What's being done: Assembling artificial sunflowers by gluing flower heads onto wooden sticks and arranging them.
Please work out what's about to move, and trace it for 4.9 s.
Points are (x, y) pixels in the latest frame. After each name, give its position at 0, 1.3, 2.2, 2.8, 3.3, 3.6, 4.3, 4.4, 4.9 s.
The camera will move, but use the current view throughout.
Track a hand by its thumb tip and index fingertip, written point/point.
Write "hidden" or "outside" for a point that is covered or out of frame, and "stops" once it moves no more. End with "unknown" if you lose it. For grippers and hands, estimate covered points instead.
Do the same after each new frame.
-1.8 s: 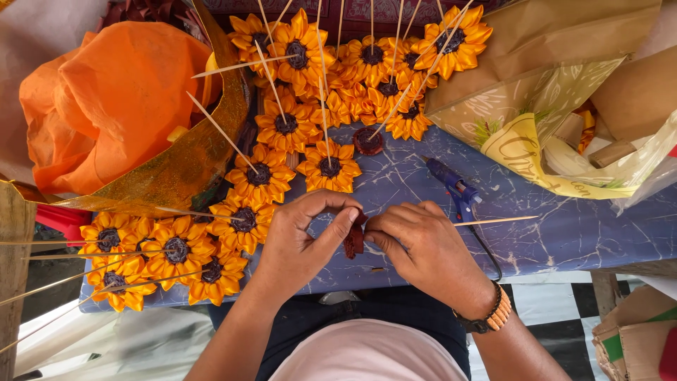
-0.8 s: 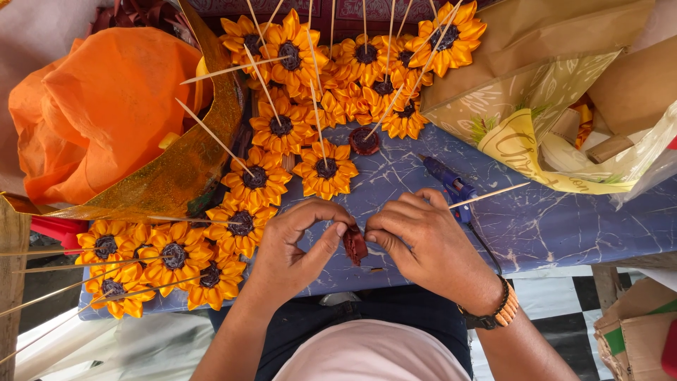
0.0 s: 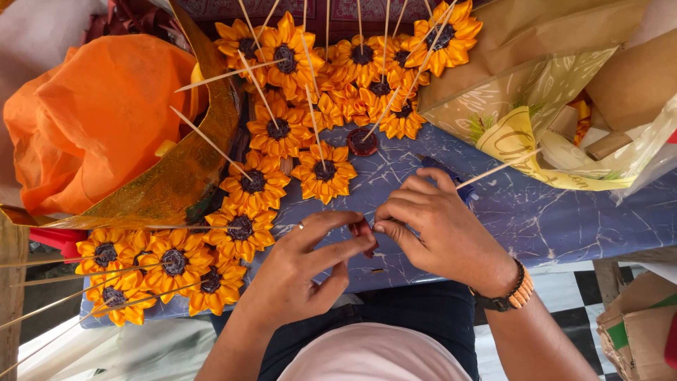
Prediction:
dark red ribbon flower center: (364, 235) (389, 231) (379, 238) (363, 203) (349, 170) (349, 153) (339, 155) (343, 157) (359, 197)
wooden skewer: (465, 184) (360, 105) (395, 124) (472, 189) (245, 87) (274, 92) (270, 104) (276, 105) (368, 126)
left hand: (341, 253)/(372, 237) (373, 232)/(380, 220) (384, 202)/(398, 183) (401, 211)/(406, 202) (284, 123)/(294, 123) (299, 111)/(307, 116) (288, 122)/(301, 121) (293, 122)/(306, 122) (366, 173)/(367, 171)
right hand: (374, 226)/(382, 230) (409, 233)/(409, 226) (398, 253)/(400, 248) (392, 216)/(394, 208) (477, 183)/(462, 203) (398, 186)/(402, 180) (418, 184)/(414, 202) (402, 187)/(395, 203) (475, 200)/(487, 189)

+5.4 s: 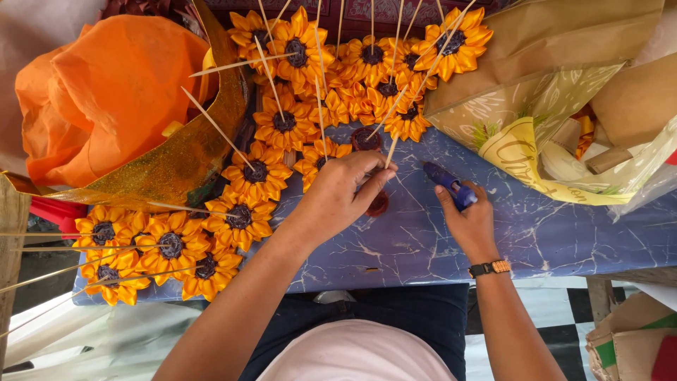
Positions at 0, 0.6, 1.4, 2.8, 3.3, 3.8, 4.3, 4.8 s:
wooden skewer: (390, 157) (403, 166) (401, 169) (401, 175) stops
blue hot glue gun: (452, 186) (410, 210) (407, 207) (408, 198) (410, 199) (409, 201) (418, 200) (412, 201)
left hand: (390, 170)/(392, 170) (399, 174)/(400, 178) (394, 178)/(396, 182) (395, 183)/(396, 185) stops
right hand: (434, 190)/(452, 192) (401, 210)/(419, 216) (402, 206)/(424, 228) (404, 194)/(432, 227) (406, 195)/(438, 227) (406, 197)/(438, 230) (413, 193)/(445, 226) (409, 199)/(442, 230)

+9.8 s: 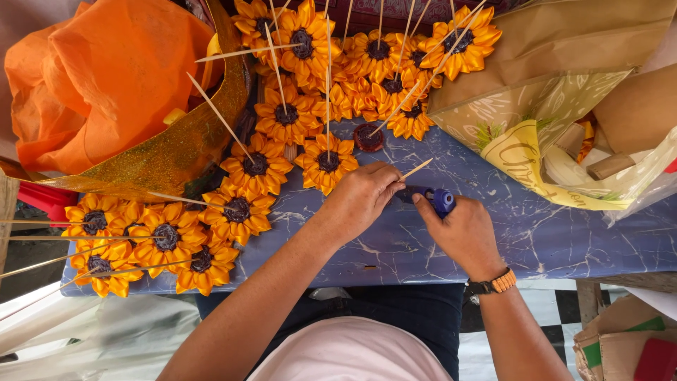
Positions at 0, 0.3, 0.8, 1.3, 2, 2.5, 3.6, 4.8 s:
blue hot glue gun: (433, 198) (431, 198) (437, 199) (422, 209) (434, 202) (424, 211) (423, 202) (424, 200)
right hand: (420, 195)/(447, 230) (415, 192)/(445, 228) (422, 193)/(448, 228) (410, 205)/(439, 239) (421, 198)/(443, 231) (412, 206)/(440, 240) (411, 199)/(441, 233) (412, 195)/(441, 231)

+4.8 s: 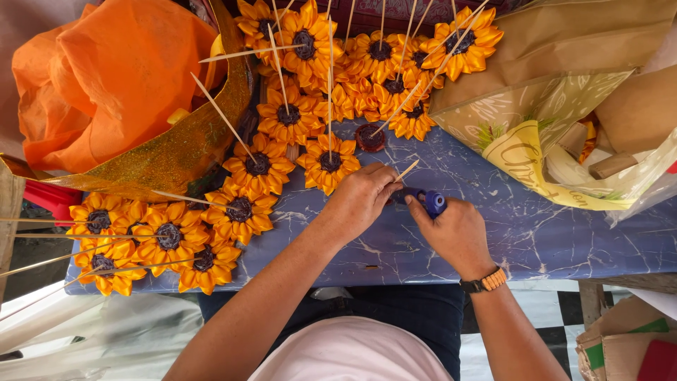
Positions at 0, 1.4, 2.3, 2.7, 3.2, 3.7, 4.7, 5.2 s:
dark red ribbon flower center: hidden hidden hidden (385, 201) (385, 200) (361, 213) (320, 199) (320, 199)
wooden skewer: (402, 175) (404, 174) (405, 174) (401, 172) (398, 172) (353, 169) (298, 202) (298, 202)
blue hot glue gun: (424, 200) (426, 197) (421, 206) (420, 213) (425, 211) (450, 220) (474, 178) (474, 178)
left hand: (398, 185)/(395, 188) (400, 186)/(397, 188) (400, 184)/(397, 189) (398, 183)/(394, 187) (398, 182)/(392, 187) (358, 193)/(357, 195) (324, 266)/(327, 265) (380, 277)/(381, 281)
right hand: (412, 195)/(441, 231) (411, 191)/(436, 226) (410, 205)/(434, 232) (410, 214)/(434, 237) (413, 213)/(437, 233) (427, 224)/(435, 230) (590, 232)/(583, 230) unknown

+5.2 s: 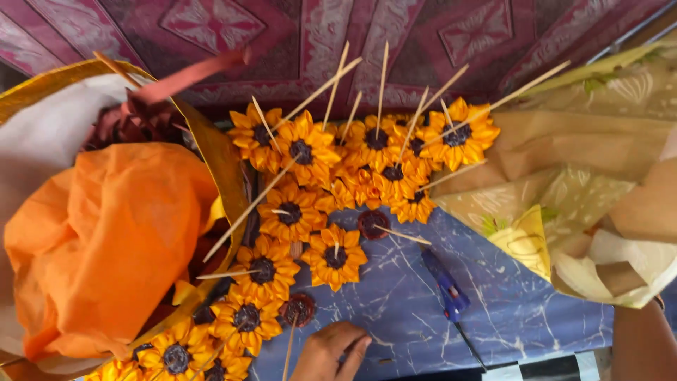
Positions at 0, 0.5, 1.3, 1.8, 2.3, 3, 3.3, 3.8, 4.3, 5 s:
blue hot glue gun: (446, 284) (446, 284) (446, 284) (446, 284) (446, 284) (446, 284) (446, 284) (438, 254) (436, 258) (426, 255)
translucent glue stick: hidden hidden (412, 243) (412, 243) (412, 243) (437, 225) (477, 264) (478, 281) (473, 279) (493, 313)
translucent glue stick: hidden hidden (456, 234) (440, 230) (474, 268) (461, 237) stops
left hand: (367, 334)/(369, 338) (369, 321)/(373, 328) (342, 364)/(337, 363) outside unknown

